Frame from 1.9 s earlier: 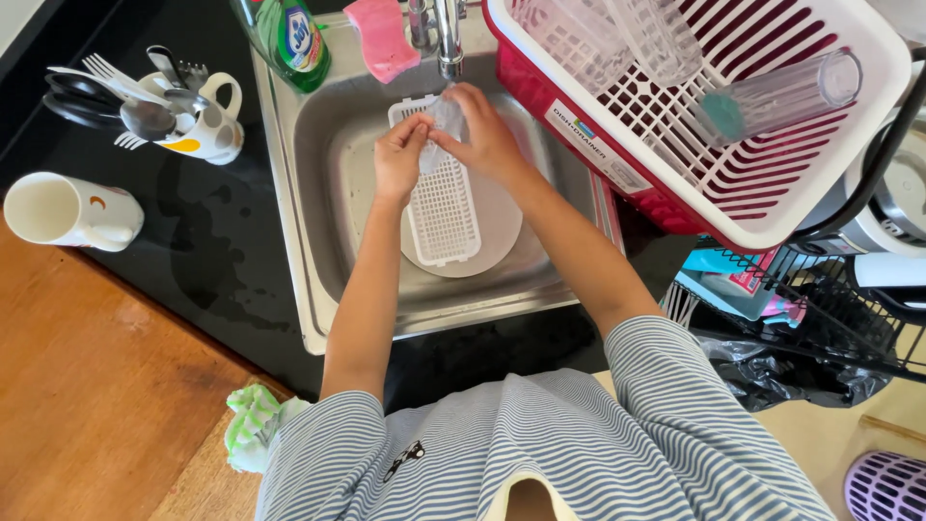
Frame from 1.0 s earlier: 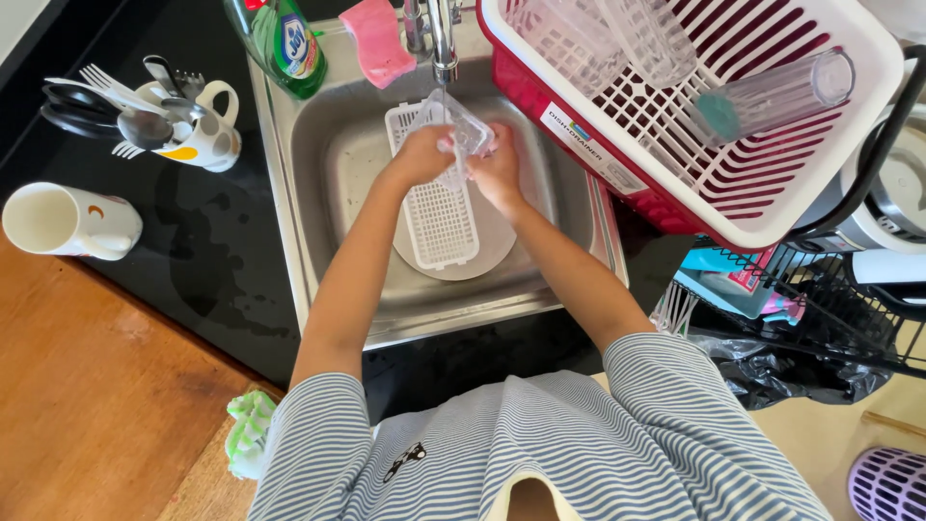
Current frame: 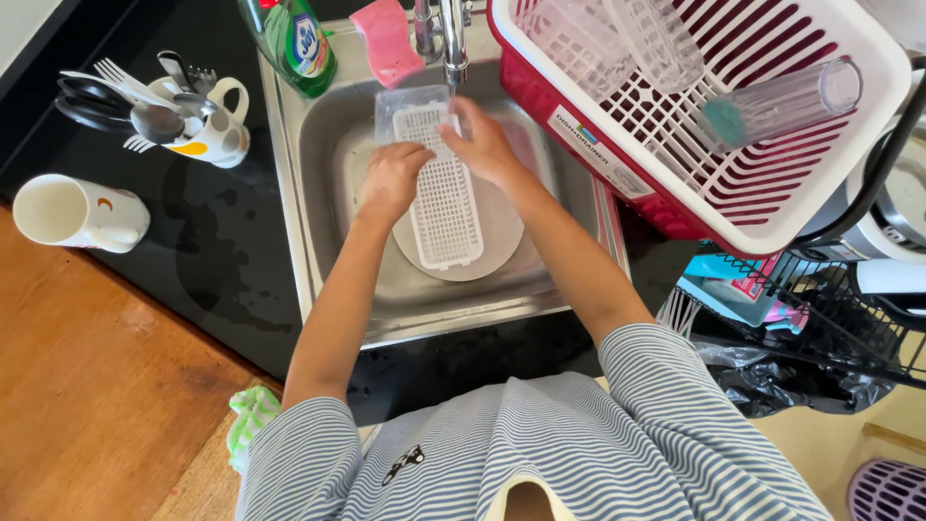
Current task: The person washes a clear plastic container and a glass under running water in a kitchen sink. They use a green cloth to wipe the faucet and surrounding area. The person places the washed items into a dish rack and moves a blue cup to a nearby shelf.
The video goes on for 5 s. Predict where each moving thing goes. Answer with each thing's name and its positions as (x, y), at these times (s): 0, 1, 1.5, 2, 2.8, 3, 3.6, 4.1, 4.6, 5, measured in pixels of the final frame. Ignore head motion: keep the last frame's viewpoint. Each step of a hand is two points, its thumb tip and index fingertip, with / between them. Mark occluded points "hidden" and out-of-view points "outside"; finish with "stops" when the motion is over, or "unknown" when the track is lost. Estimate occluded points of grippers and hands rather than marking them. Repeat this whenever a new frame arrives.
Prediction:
clear rectangular plastic container: (414, 119) (440, 132) (433, 126) (431, 140) (432, 114) (452, 115) (418, 147) (428, 118) (431, 99) (438, 99)
left hand: (419, 165)/(431, 156) (445, 190)/(458, 176) (424, 163)/(430, 157) (438, 153)/(442, 137) (458, 115)/(445, 80) (447, 134)/(445, 115) (464, 119)/(455, 143) (444, 129)/(450, 128) (456, 138)/(455, 125) (447, 117)/(446, 112)
right hand: (446, 124)/(443, 101) (435, 149)/(434, 140) (448, 160)/(456, 159) (465, 188)/(455, 183) (452, 175)/(438, 168) (458, 176)/(452, 172) (448, 202)/(435, 194) (444, 122)/(439, 106) (461, 74)/(461, 52) (449, 53)/outside

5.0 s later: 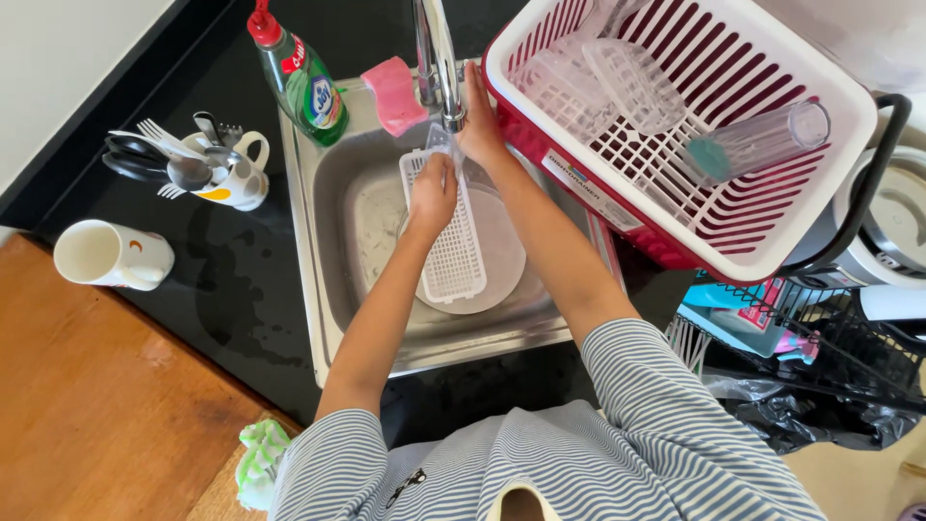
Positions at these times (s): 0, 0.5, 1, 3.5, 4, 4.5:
clear rectangular plastic container: (440, 153) (450, 192) (483, 240) (500, 136) (496, 125) (494, 121)
left hand: (449, 170)/(448, 165) (428, 183)/(434, 185) (442, 234)/(435, 218) (453, 133)/(449, 120) (452, 127)/(447, 115) (450, 127)/(443, 115)
right hand: (451, 109)/(471, 61) (433, 129)/(437, 124) (492, 214)/(497, 206) unknown

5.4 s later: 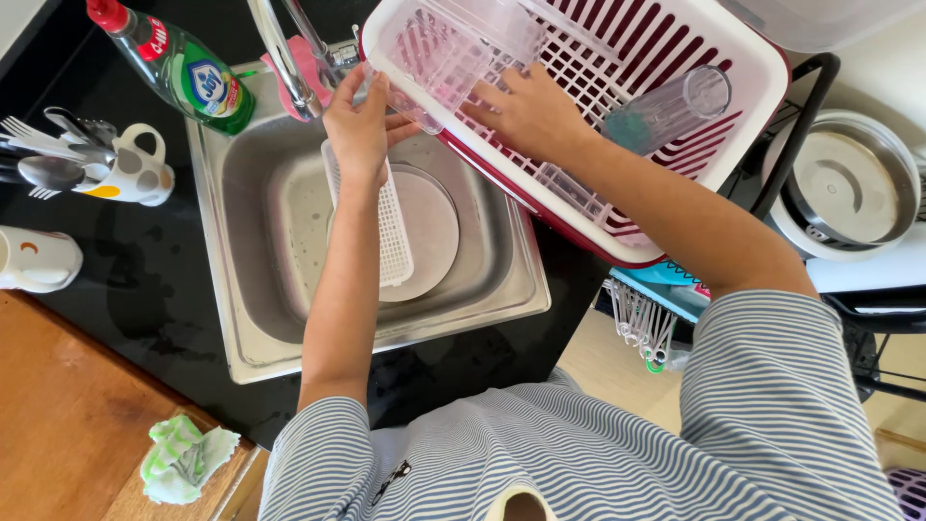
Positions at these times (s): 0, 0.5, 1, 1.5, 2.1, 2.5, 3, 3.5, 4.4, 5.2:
clear rectangular plastic container: (428, 75) (424, 92) (459, 110) (470, 95) (476, 83) stops
clear rounded plastic lid: (576, 29) (576, 29) (576, 29) (576, 29) (576, 29) (576, 29) (576, 29) (576, 29) (524, 15) (515, 18)
left hand: (378, 77)/(372, 64) (373, 92)/(364, 78) (428, 59)/(415, 84) (454, 58)/(420, 66) (472, 83)/(467, 71) (472, 85)/(454, 52) (470, 86)/(451, 48) (473, 85)/(447, 44) (475, 96)/(451, 113) (469, 94)/(451, 51)
right hand: (492, 124)/(467, 107) (514, 100)/(504, 48) (510, 77)/(506, 31) (509, 77)/(507, 23) (516, 77)/(527, 42) (507, 131)/(508, 115) (510, 137)/(495, 121) (516, 81)/(510, 90) (541, 87)/(543, 83) (549, 74)/(533, 40)

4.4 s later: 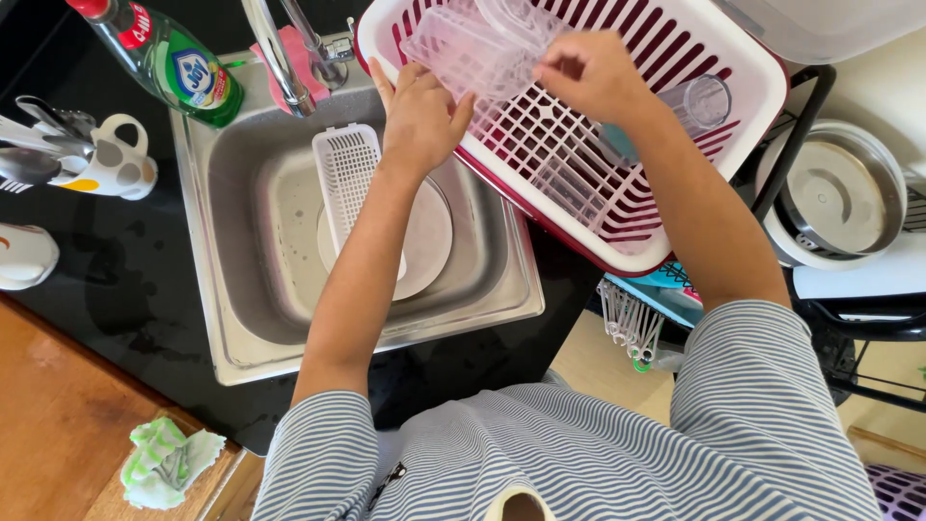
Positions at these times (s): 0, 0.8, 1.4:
left hand: (472, 99)/(447, 115) (466, 97)/(449, 53) (489, 92)/(475, 48)
right hand: (538, 92)/(540, 88) (547, 79)/(532, 45) (546, 82)/(534, 41)

